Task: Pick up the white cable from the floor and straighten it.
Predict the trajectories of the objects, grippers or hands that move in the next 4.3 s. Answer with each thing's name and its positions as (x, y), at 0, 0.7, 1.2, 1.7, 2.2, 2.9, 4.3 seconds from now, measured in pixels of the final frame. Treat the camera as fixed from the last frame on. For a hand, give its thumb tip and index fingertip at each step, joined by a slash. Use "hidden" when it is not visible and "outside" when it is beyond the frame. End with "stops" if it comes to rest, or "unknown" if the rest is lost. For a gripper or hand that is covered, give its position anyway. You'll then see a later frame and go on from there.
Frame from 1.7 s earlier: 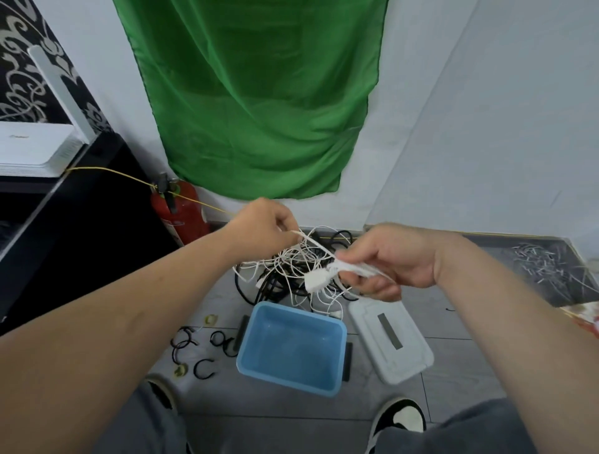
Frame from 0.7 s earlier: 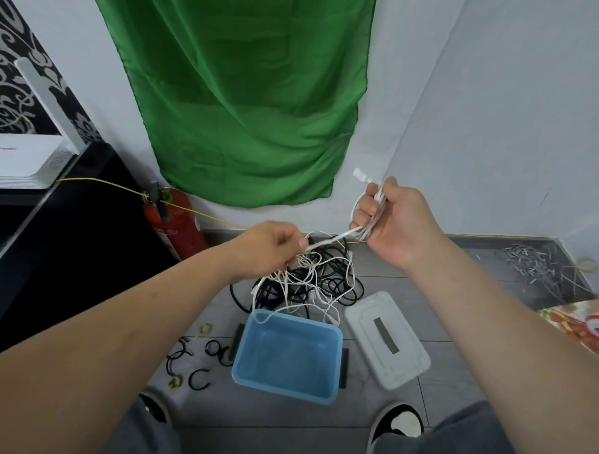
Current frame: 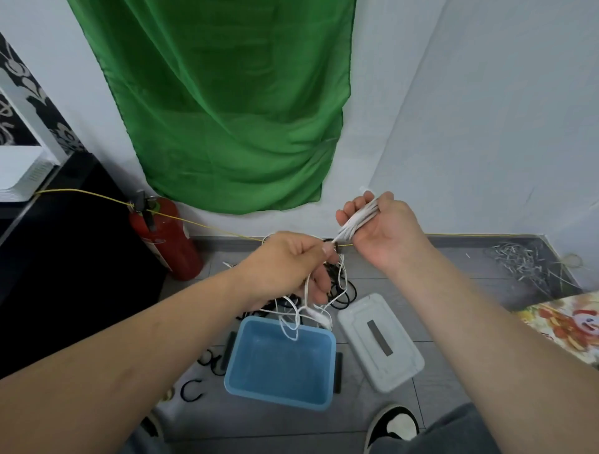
white cable: (357, 222) (330, 286) (350, 226) (334, 301) (333, 241) (332, 262) (336, 232)
left hand: (331, 246)/(336, 262) (295, 253)/(275, 260) (313, 256)/(318, 271) (295, 259)/(265, 262) (332, 289)/(334, 300) (318, 239)/(317, 248) (319, 242)/(317, 263)
right hand: (383, 193)/(361, 194) (307, 273)/(329, 301) (369, 194)/(343, 201) (308, 284)/(332, 316) (334, 201)/(322, 211) (323, 216)/(314, 259) (345, 200)/(326, 211)

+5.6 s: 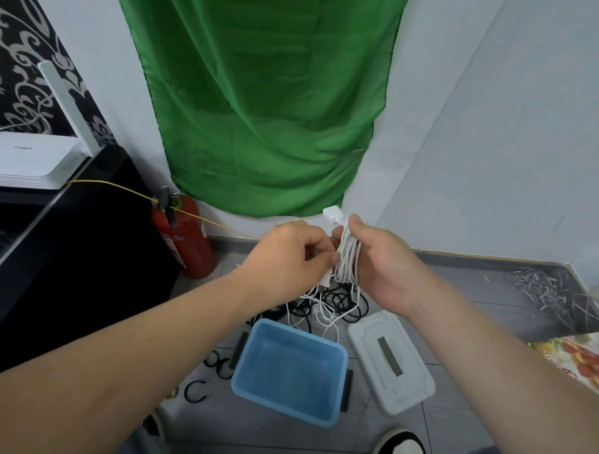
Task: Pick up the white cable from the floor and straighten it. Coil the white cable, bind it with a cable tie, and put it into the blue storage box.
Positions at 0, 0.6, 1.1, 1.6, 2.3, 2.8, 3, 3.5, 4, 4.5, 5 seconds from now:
white cable: (347, 253) (334, 259) (299, 278) (211, 339) (228, 328) (224, 331) (228, 327) (262, 268) (269, 231) (264, 225) (271, 242)
black velcro cable tie: (191, 391) (191, 391) (191, 391) (191, 391) (191, 391) (201, 385) (205, 383) (209, 283) (250, 271) (253, 269) (241, 260)
left hand: (337, 255)/(328, 263) (348, 273)/(350, 212) (283, 248)/(286, 249) (199, 272)/(192, 305) (200, 330)/(202, 346) (193, 403)/(194, 383) (190, 385)/(190, 377) (195, 275)/(209, 274) (249, 266)/(257, 261) (243, 254)/(261, 256) (247, 232)/(247, 237)
right hand: (347, 218)/(330, 238) (331, 230)/(342, 280) (271, 248)/(269, 278) (192, 279)/(197, 300) (233, 302)/(241, 318) (225, 309)/(234, 321) (229, 306)/(234, 320) (265, 244)/(277, 261) (271, 228)/(278, 245) (262, 220)/(272, 234) (277, 216)/(280, 231)

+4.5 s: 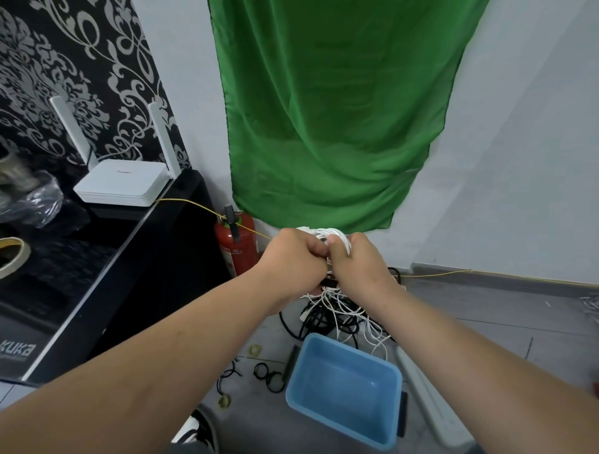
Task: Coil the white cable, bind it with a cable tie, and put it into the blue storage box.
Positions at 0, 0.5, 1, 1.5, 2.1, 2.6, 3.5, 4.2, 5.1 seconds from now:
white cable: (333, 238) (340, 253) (335, 242) (337, 240) (332, 233) (327, 225) (313, 242) (328, 251) (320, 246)
black velcro cable tie: (328, 277) (320, 268) (325, 256) (323, 250) (329, 260) (334, 251) (305, 248) (307, 259) (293, 254)
left hand: (316, 264)/(333, 266) (321, 243)/(321, 248) (326, 242)/(321, 255) (324, 245)/(331, 243) (325, 250)/(330, 257) (321, 242)/(335, 249) (322, 216)/(321, 228) (327, 227)/(333, 238) (310, 242)/(307, 244)
right hand: (331, 233)/(337, 247) (345, 229)/(345, 245) (340, 225)/(339, 244) (342, 222)/(340, 242) (338, 222)/(339, 242) (326, 221)/(333, 236) (321, 228)/(314, 215) (327, 229)/(321, 227) (303, 260)/(308, 237)

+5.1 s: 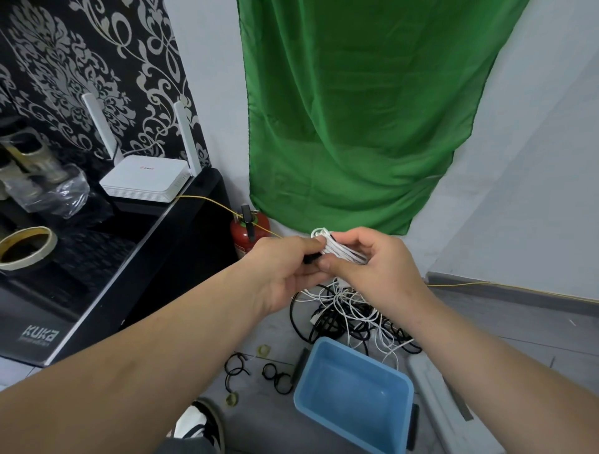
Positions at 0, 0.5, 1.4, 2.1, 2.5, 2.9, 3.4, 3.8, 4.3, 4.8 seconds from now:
white cable: (339, 251) (343, 264) (327, 292) (327, 295) (322, 290) (327, 285) (330, 288) (332, 285) (331, 288) (347, 296)
black velcro cable tie: (312, 257) (314, 269) (321, 271) (323, 262) (326, 254) (326, 265) (327, 269) (332, 267) (329, 269) (343, 262)
left hand: (329, 246)/(326, 248) (325, 262)/(316, 250) (318, 250)/(328, 251) (326, 253)/(331, 253) (329, 253)/(329, 251) (330, 248)/(332, 253) (325, 246)/(317, 271) (337, 244)/(339, 266) (339, 252)/(333, 263) (360, 270)/(351, 269)
right hand: (321, 264)/(327, 241) (325, 269)/(326, 257) (321, 280)/(324, 269) (326, 283)/(328, 272) (322, 282)/(329, 269) (326, 278)/(335, 263) (328, 272)/(332, 261) (335, 270)/(342, 263) (330, 289)/(339, 265) (341, 281)/(357, 268)

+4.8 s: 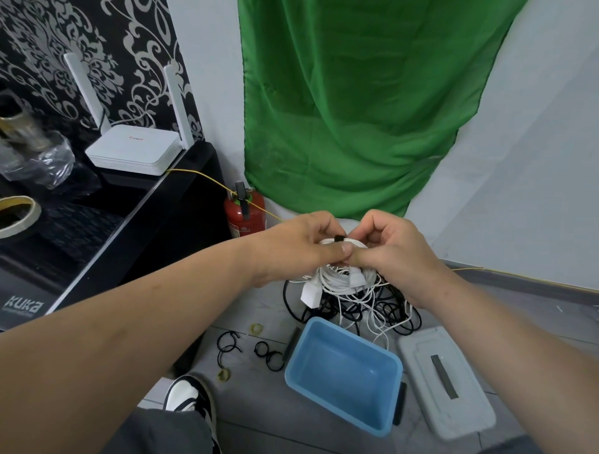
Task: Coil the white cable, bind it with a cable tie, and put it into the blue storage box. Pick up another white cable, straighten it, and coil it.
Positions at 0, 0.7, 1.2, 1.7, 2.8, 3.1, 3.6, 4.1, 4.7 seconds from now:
white cable: (342, 273) (342, 293) (343, 344) (339, 357) (326, 350) (330, 347) (321, 363) stops
black velcro cable tie: (339, 240) hidden hidden hidden (318, 344) (317, 341) (313, 353) stops
white cable: hidden hidden (357, 282) (357, 282) (357, 282) (357, 282) (357, 282) (353, 286) (380, 263)
left hand: (356, 247)/(346, 247) (335, 268)/(332, 267) (331, 322)/(326, 320) (324, 360)/(319, 351) (320, 368)/(319, 362) (329, 360)/(331, 355) (342, 308)/(343, 304) (338, 325)/(341, 320) (366, 234)/(369, 222)
right hand: (336, 259)/(353, 246) (334, 274)/(344, 267) (341, 317)/(357, 325) (362, 374)/(352, 369) (343, 370)/(334, 352) (345, 364)/(337, 361) (345, 302)/(345, 292) (342, 321)/(350, 323) (399, 234)/(398, 251)

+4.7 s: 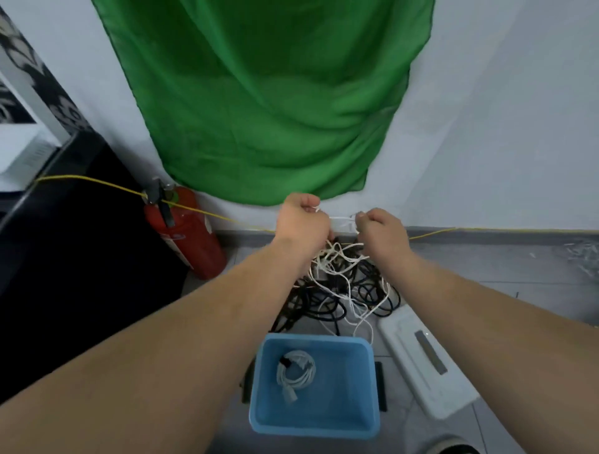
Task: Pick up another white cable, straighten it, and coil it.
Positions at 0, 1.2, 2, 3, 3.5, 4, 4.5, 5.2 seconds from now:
white cable: (339, 253) (348, 212) (417, 196) (366, 194) (358, 268) (420, 244) (420, 245) (423, 257)
left hand: (317, 220)/(319, 205) (327, 43)/(345, 53) (367, 251)/(374, 238) (342, 157)/(343, 135) (365, 232)/(400, 242) (326, 220)/(347, 186) (332, 206)/(338, 219) (351, 212)/(339, 219)
right hand: (357, 213)/(360, 233) (363, 173)/(339, 197) (432, 129)/(420, 140) (427, 238)/(408, 195) (383, 174)/(362, 195) (399, 187)/(373, 177) (424, 159)/(398, 167) (414, 217)/(386, 201)

